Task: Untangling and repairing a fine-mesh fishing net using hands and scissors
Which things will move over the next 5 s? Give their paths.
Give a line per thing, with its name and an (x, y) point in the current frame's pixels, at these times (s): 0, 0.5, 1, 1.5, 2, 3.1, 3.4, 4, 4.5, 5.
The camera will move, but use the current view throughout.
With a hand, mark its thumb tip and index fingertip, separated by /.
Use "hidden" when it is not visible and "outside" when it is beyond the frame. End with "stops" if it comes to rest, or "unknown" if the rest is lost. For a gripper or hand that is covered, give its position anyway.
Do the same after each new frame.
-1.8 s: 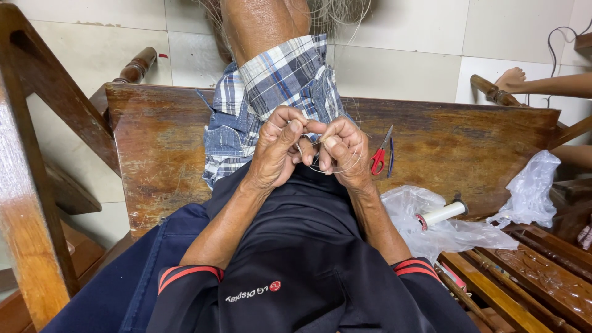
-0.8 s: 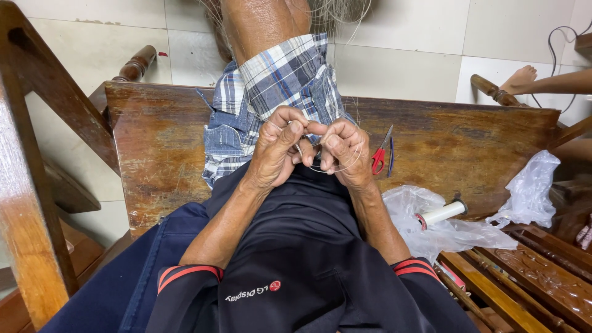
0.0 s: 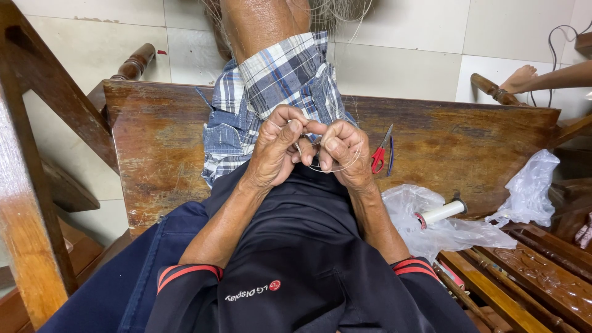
fine-mesh nylon fishing net: (314, 141) (316, 141) (317, 141) (318, 142) (318, 142) (315, 141) (316, 140) (316, 140) (326, 139) (336, 139)
left hand: (297, 121)/(300, 120) (297, 121)/(301, 120) (299, 122)/(303, 121) (303, 123)/(307, 123) (301, 122)/(305, 121) (301, 122)/(306, 123) (301, 123)/(306, 123) (300, 123)/(303, 122) (293, 128)/(300, 120) (340, 153)/(339, 132)
right hand: (328, 139)/(325, 144) (326, 142)/(327, 142) (328, 138)/(329, 139) (327, 142)/(328, 143) (327, 142)/(331, 143) (322, 136)/(326, 137) (326, 135)/(322, 135) (326, 138)/(323, 138) (329, 136)/(332, 139) (335, 135)/(339, 142)

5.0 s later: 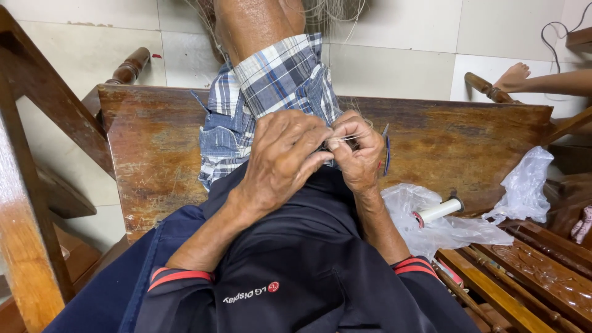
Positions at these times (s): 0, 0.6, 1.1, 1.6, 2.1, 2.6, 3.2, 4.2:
left hand: (335, 153)/(333, 132) (325, 128)/(337, 132) (324, 128)/(334, 137) (325, 126)/(335, 138) (320, 122)/(334, 128) (326, 130)/(335, 131) (326, 130)/(335, 133) (331, 135)/(338, 142)
right hand: (329, 135)/(334, 142) (342, 136)/(338, 134) (368, 148)/(337, 127) (341, 145)/(339, 141) (342, 146)/(342, 149) (357, 146)/(356, 148) (368, 149)/(365, 149) (342, 148)/(339, 142)

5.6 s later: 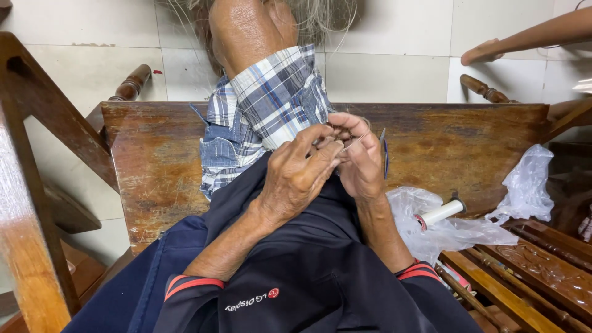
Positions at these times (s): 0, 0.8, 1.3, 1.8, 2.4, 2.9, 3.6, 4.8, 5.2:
fine-mesh nylon fishing net: (339, 137) (334, 138) (328, 130) (335, 127) (329, 129) (332, 129) (338, 128) (334, 119) (358, 137)
left hand: (339, 154)/(342, 143) (333, 155)/(328, 141) (330, 152)/(328, 136) (329, 151)/(327, 136) (323, 133)/(323, 127) (320, 136)/(326, 132) (330, 137)/(334, 125) (333, 136)/(329, 147) (354, 143)/(355, 143)
right hand: (352, 144)/(334, 121) (371, 121)/(361, 115) (334, 128)/(334, 114) (345, 120)/(344, 120) (345, 124)/(345, 126) (342, 127)/(343, 130) (344, 126)/(345, 130) (346, 53)/(334, 93) (369, 146)/(374, 136)

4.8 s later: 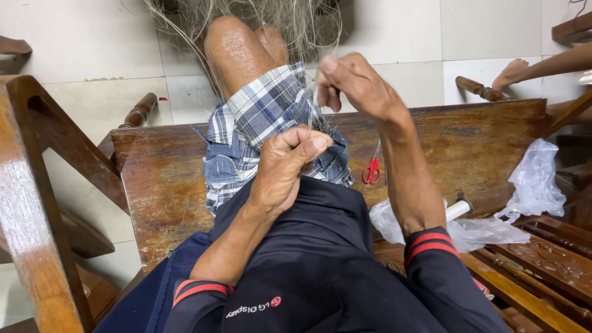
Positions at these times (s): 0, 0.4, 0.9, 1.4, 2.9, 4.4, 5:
fine-mesh nylon fishing net: (324, 125) (348, 141) (354, 147) (355, 148) (354, 153) (339, 128) (337, 128)
left hand: (324, 141)/(322, 152) (343, 146)/(345, 146) (352, 147)/(350, 154) (351, 149)/(354, 151) (353, 153)/(356, 147) (340, 133)/(340, 129) (337, 131)/(336, 128)
right hand: (328, 64)/(322, 102) (360, 148)/(364, 138) (352, 157)/(368, 146) (354, 151)/(360, 153) (361, 156)/(362, 157) (368, 177)/(395, 167) (364, 175)/(373, 170)

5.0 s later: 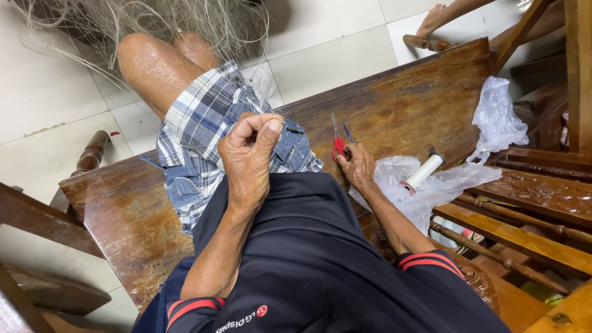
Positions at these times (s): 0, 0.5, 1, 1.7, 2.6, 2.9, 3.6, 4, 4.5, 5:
fine-mesh nylon fishing net: (278, 117) (277, 118) (275, 118) (272, 120) (264, 123) (254, 119) (229, 113) (237, 119) (237, 123) (236, 128)
red-handled scissors: (337, 141) (321, 142) (320, 143) (317, 146) (323, 154) (325, 157) (348, 122) (289, 123) (279, 121) (282, 122)
left hand: (279, 121)/(278, 118) (278, 122)/(276, 119) (272, 122)/(273, 119) (272, 124)/(272, 120) (264, 129)/(264, 124) (252, 126)/(258, 122) (226, 119)/(232, 113) (239, 125)/(240, 119) (241, 128)/(242, 122) (244, 134)/(246, 131)
right hand: (336, 154)/(343, 148) (323, 156)/(335, 145) (321, 159)/(331, 146) (319, 156)/(326, 158) (317, 176)/(317, 173) (324, 170)/(325, 161) (348, 156)/(346, 113) (289, 148)/(295, 91) (284, 139)/(286, 91) (291, 132)/(288, 93)

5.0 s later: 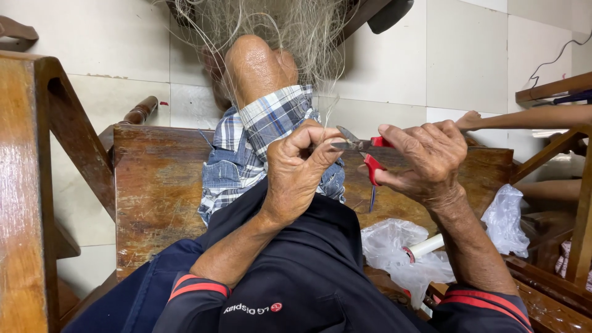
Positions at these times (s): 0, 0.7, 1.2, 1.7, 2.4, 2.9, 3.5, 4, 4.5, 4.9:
fine-mesh nylon fishing net: (337, 136) (335, 135) (334, 137) (335, 138) (339, 138) (336, 133) (322, 127) (326, 136) (324, 144) (325, 143)
red-handled scissors: (361, 147) (361, 147) (363, 148) (359, 151) (368, 157) (382, 154) (350, 192) stops
left hand: (343, 142)/(341, 141) (341, 141)/(339, 140) (340, 143)/(337, 142) (341, 144)/(339, 145) (342, 142)/(343, 141) (336, 138)/(347, 133) (338, 154)/(341, 112) (342, 170)/(343, 106) (334, 165)/(347, 135) (332, 160)/(348, 143)
right hand: (366, 158)/(380, 125) (363, 159)/(379, 133) (374, 146)/(378, 131) (372, 155)/(370, 134) (360, 160)/(373, 145) (360, 162)/(381, 147) (346, 201)/(356, 200) (349, 206)/(353, 204) (349, 203)/(355, 204) (346, 196)/(351, 195)

